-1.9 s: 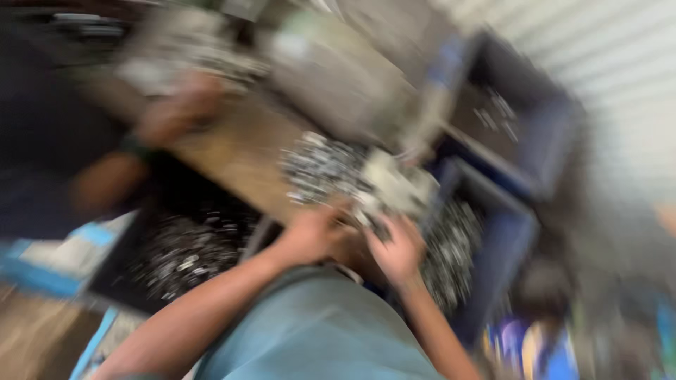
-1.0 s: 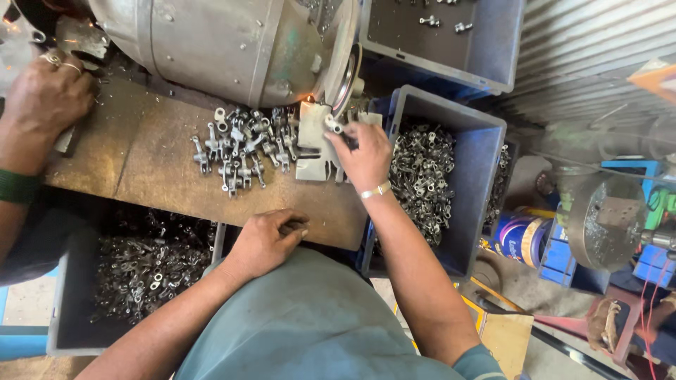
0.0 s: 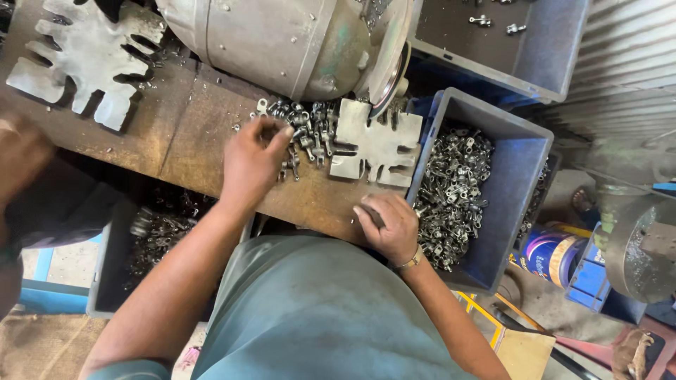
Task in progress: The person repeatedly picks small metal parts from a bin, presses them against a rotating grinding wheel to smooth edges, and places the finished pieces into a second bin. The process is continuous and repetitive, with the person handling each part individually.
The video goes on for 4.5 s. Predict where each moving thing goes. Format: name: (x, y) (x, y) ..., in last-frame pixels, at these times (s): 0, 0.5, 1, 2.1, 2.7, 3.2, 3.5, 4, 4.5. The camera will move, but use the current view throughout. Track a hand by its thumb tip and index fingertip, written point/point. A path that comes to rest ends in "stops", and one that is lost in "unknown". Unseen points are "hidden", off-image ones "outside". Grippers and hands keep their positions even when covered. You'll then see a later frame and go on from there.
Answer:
small metal rocker arm: hidden hidden (361, 159) (343, 172) hidden hidden hidden hidden hidden
small metal rocker arm: hidden hidden hidden hidden hidden hidden (356, 173) (370, 126) (369, 141)
bunch of metal rocker arms: hidden hidden hidden hidden (237, 185) (245, 173) (322, 164) (319, 193) (312, 197)
left hand: (285, 132)/(280, 130) (294, 132)/(277, 118) (354, 165)/(350, 159) (337, 189)/(333, 170) (245, 178)/(242, 168) (263, 165)/(262, 159) (341, 167)/(342, 159) (336, 195)/(333, 187) (329, 200)/(328, 189)
right hand: (357, 206)/(365, 201) (348, 193)/(360, 178) (365, 169)/(376, 160) (352, 187)/(361, 187) (332, 204)/(342, 199) (336, 189)/(349, 168) (348, 180)/(362, 166) (357, 130)/(379, 131) (358, 149)/(380, 146)

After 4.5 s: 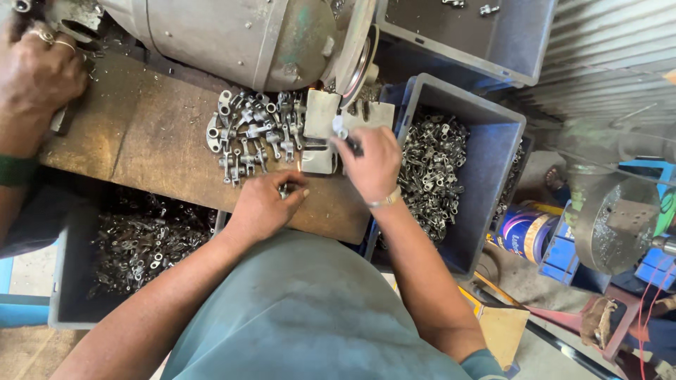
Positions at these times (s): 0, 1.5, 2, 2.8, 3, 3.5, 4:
small metal rocker arm: hidden hidden (339, 140) (341, 112) (344, 116) (338, 179) hidden
bunch of metal rocker arms: (285, 190) (187, 142) (294, 161) (285, 215) (280, 215) (304, 173) (216, 225)
left hand: (303, 192)/(302, 181) (213, 144)/(210, 115) (315, 153)/(316, 139) (301, 212)/(304, 205) (297, 208)/(298, 206) (324, 178)/(323, 162) (197, 200)/(214, 206)
right hand: (330, 139)/(353, 135) (311, 195)/(319, 173) (342, 149)/(354, 138) (331, 119)/(355, 119) (333, 122)/(357, 121) (344, 191)/(346, 187) (266, 164)/(259, 151)

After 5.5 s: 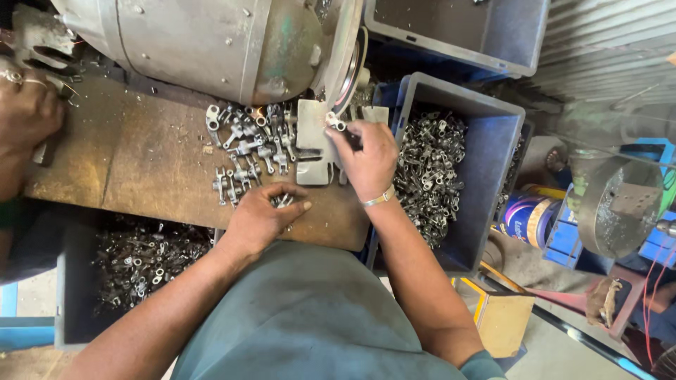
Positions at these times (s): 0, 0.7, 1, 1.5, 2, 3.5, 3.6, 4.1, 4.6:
small metal rocker arm: (337, 123) (338, 161) (331, 187) hidden hidden hidden hidden hidden hidden
small metal rocker arm: hidden hidden hidden hidden (287, 159) (340, 135) (336, 157) (327, 198) hidden
bunch of metal rocker arms: (282, 201) (282, 207) (299, 184) (214, 232) (251, 186) (280, 214) (281, 210) (298, 192) (247, 218)
left hand: (305, 208)/(302, 202) (306, 216)/(308, 196) (324, 191)/(326, 171) (205, 214)/(219, 201) (275, 187)/(263, 159) (304, 210)/(301, 212) (307, 206)/(302, 205) (321, 205)/(320, 188) (269, 220)/(268, 199)
right hand: (328, 132)/(350, 130) (339, 173)/(352, 172) (331, 198)/(345, 195) (262, 151)/(258, 132) (304, 148)/(309, 139) (328, 144)/(351, 142) (332, 166)/(349, 166) (333, 212)/(333, 208) (317, 169)/(331, 168)

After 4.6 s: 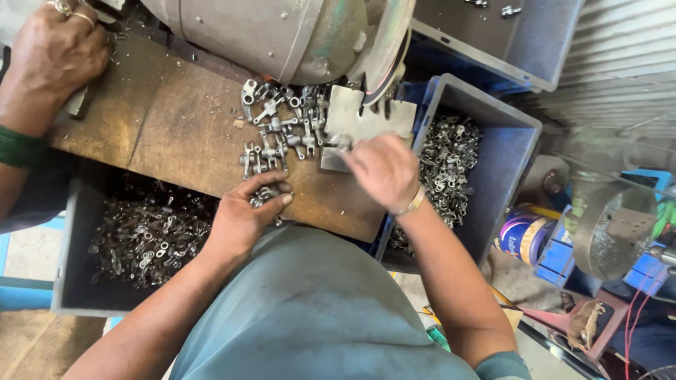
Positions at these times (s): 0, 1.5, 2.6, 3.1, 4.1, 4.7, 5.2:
bunch of metal rocker arms: (265, 197) hidden outside stops
handful of metal parts: hidden hidden (427, 177) (422, 185) (298, 116) hidden hidden
handful of metal parts: hidden hidden (417, 222) (409, 228) (443, 218) hidden hidden
left hand: (287, 201)/(287, 181) (506, 102)/(526, 47) (405, 202)/(435, 180) (409, 187)/(424, 188) (303, 145)/(306, 121) (301, 167)/(276, 87) unknown
right hand: (342, 155)/(356, 155) (416, 213)/(454, 193) (378, 247)/(415, 204) (383, 251)/(413, 207) (434, 225)/(445, 197) (262, 161)/(273, 95) (381, 218)/(400, 200)

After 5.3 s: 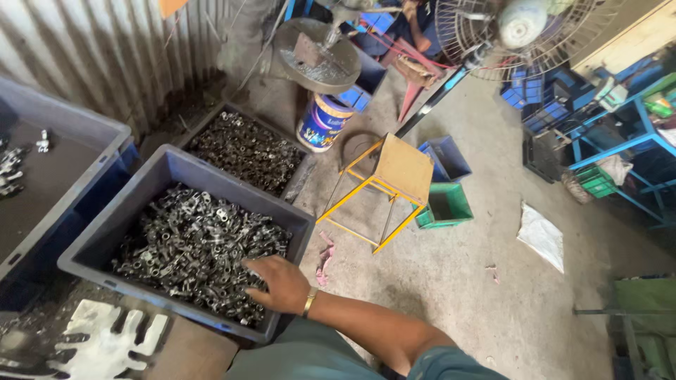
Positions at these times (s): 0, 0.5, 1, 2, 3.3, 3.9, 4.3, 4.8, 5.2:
handful of metal parts: hidden hidden hidden hidden hidden (234, 237) (227, 218) outside outside
right hand: (242, 294)/(236, 265) (233, 242)/(230, 234) (198, 269)/(177, 229) (238, 305)/(198, 266) (214, 286)/(202, 273) (230, 259)/(209, 228) (209, 212)/(195, 198) outside (175, 339)/(169, 332)

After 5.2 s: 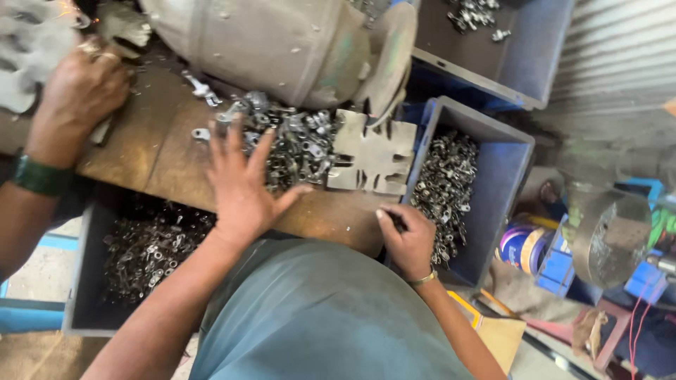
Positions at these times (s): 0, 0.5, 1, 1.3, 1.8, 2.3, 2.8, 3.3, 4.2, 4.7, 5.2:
small metal rocker arm: hidden hidden (358, 201) (366, 174) (366, 149) (363, 129) (361, 201) (303, 218) (305, 203) (331, 198) (316, 219)
small metal rocker arm: hidden hidden hidden hidden hidden hidden hidden (341, 153) (336, 187) (368, 156) (364, 132)
left hand: (310, 191)/(271, 132) (320, 176)/(320, 166) (354, 206)/(345, 198) (364, 183)/(359, 179) (328, 228)/(325, 214) (328, 231)/(327, 217) (353, 196)/(353, 180) (300, 196)/(313, 186) (330, 201)/(326, 180) (352, 203)/(346, 187) (333, 225)/(330, 213)
right hand: (381, 211)/(385, 204) (364, 232)/(370, 232) (364, 217)/(378, 197) (366, 183)/(380, 167) (356, 156)/(376, 150) (356, 140)/(378, 139) (364, 211)/(371, 209) (332, 158)/(342, 139) (341, 194)/(353, 190) (357, 162)/(379, 156) (355, 140)/(377, 141)

